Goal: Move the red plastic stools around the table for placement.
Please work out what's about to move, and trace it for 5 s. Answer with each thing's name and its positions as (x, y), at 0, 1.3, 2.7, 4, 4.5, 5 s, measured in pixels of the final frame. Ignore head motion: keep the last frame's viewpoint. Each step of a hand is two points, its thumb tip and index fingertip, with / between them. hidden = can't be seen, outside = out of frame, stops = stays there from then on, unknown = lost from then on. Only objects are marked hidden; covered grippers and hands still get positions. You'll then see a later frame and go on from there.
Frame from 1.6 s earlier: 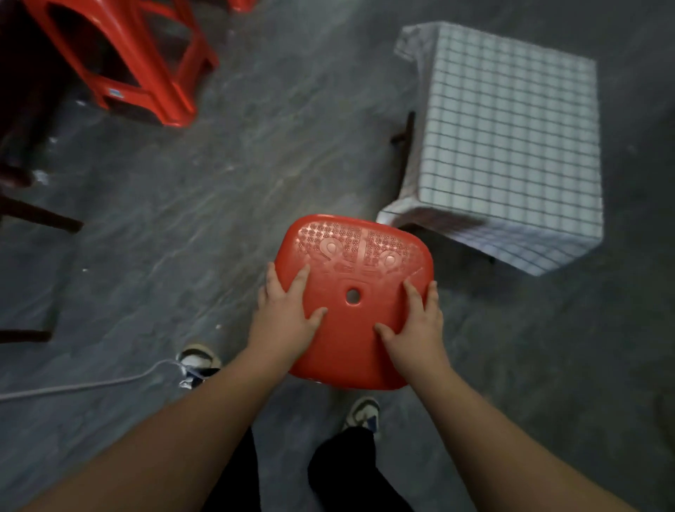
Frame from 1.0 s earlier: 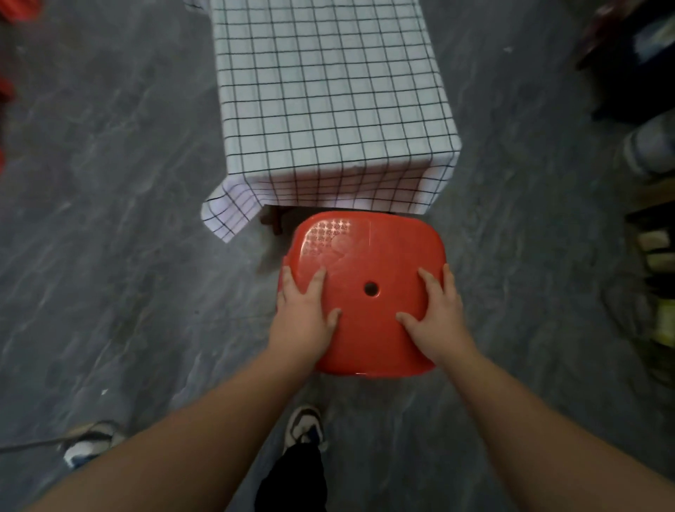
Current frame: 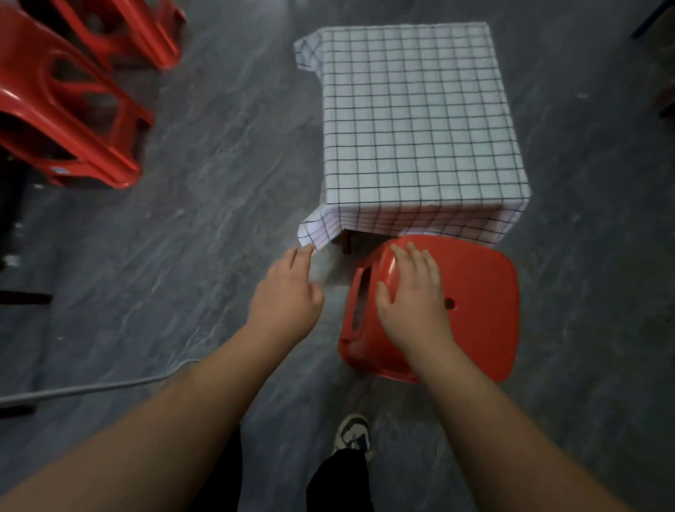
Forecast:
red plastic stool: (58, 103) (58, 103) (73, 117) (216, 146) (255, 187) (268, 189)
left hand: (312, 282)/(305, 243) outside outside (130, 46)/(145, 11) (208, 89)/(237, 65) (230, 97)/(261, 80)
right hand: (383, 283)/(396, 248) outside outside (139, 72)/(177, 52) (202, 128)/(244, 124) (224, 135)/(262, 135)

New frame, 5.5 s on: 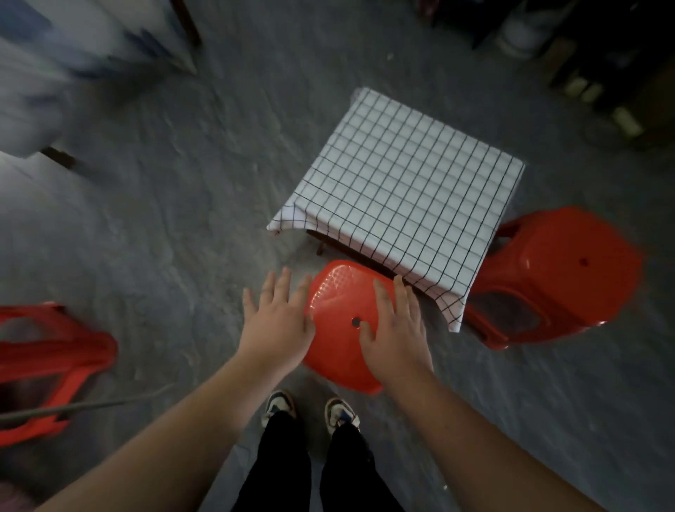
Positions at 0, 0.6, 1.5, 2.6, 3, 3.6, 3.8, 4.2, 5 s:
red plastic stool: (47, 364) (47, 364) (47, 364) (6, 371) outside (88, 214) (135, 178) (212, 134) (259, 118)
left hand: (308, 307)/(304, 267) outside outside outside outside outside (53, 148)/(39, 112) (155, 99)/(160, 64) (229, 101)/(236, 74)
right hand: (366, 317)/(381, 275) (148, 483)/(140, 373) outside outside outside (11, 194)/(31, 154) (79, 150)/(103, 117) (178, 112)/(203, 89) (248, 111)/(270, 96)

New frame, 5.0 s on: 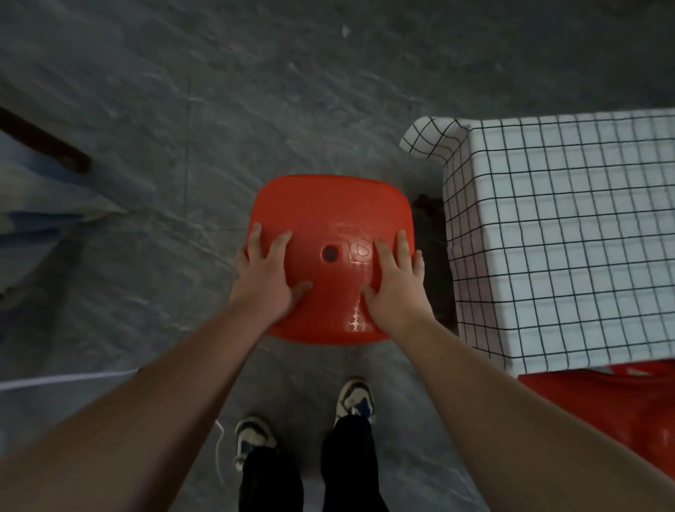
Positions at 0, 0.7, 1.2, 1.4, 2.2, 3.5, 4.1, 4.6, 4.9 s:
red plastic stool: (331, 257) (325, 262) (325, 262) (325, 262) (325, 262) (305, 267) (288, 272) stops
left hand: (308, 284)/(285, 229) (267, 206)/(273, 141) unknown
right hand: (364, 286)/(380, 237) (390, 271)/(437, 203) unknown

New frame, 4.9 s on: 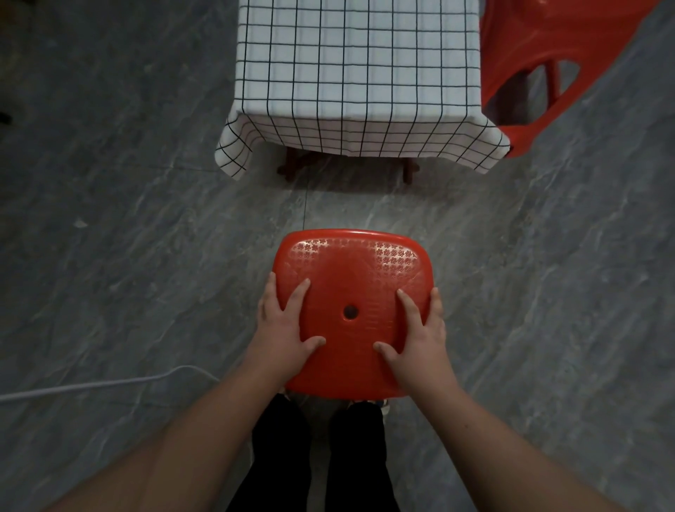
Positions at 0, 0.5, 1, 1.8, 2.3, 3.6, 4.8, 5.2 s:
red plastic stool: (557, 44) (557, 44) (557, 44) (557, 44) (557, 44) (557, 44) (557, 44) outside
red plastic stool: (351, 314) (369, 299) stops
left hand: (323, 338)/(305, 277) (296, 312)/(277, 257) unknown
right hand: (376, 341)/(402, 288) (394, 330)/(425, 278) unknown

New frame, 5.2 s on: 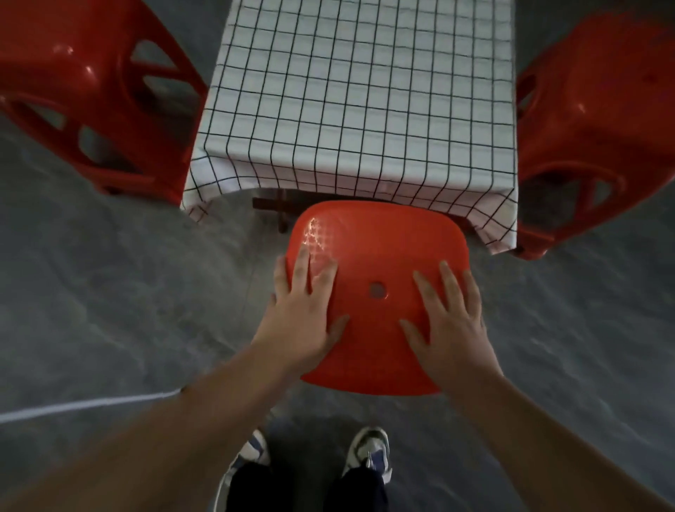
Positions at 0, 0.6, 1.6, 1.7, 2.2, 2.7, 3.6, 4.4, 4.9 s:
red plastic stool: (378, 293) (350, 334) (337, 370) (336, 371) (337, 373) (336, 373) (343, 374) stops
left hand: (350, 311)/(332, 257) (312, 363)/(299, 305) (294, 414)/(281, 353) (294, 414)/(281, 353) (295, 416)/(283, 355) (275, 410)/(270, 351) unknown
right hand: (402, 316)/(421, 267) (369, 374)/(392, 320) (355, 423)/(377, 367) (355, 424)/(377, 367) (356, 428)/(376, 372) (371, 434)/(386, 372) unknown

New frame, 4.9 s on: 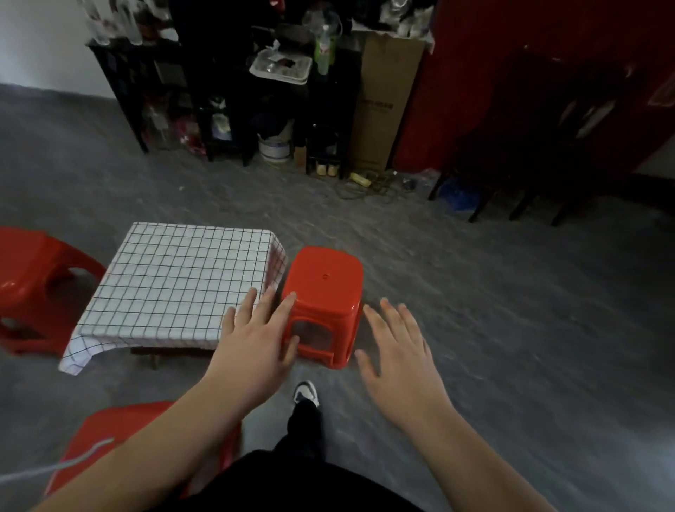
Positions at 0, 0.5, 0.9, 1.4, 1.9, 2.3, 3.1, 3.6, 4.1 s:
red plastic stool: (323, 298) (323, 298) (323, 298) (323, 298) (323, 298) (324, 284) (343, 288) (353, 293) (355, 293)
left hand: (296, 336)/(290, 294) (330, 198)/(318, 182) (326, 190)/(301, 185) (375, 212)/(342, 221) (363, 266)/(341, 271) (330, 283)/(308, 287) (356, 282)/(335, 286) (368, 287)/(349, 292) (369, 287)/(350, 293)
right hand: (359, 346)/(369, 301) (377, 196)/(378, 173) (365, 172)/(346, 163) (380, 178)/(354, 174) (367, 236)/(348, 229) (335, 274)/(316, 263) (354, 271)/(334, 265) (366, 276)/(348, 271) (371, 276)/(349, 269)

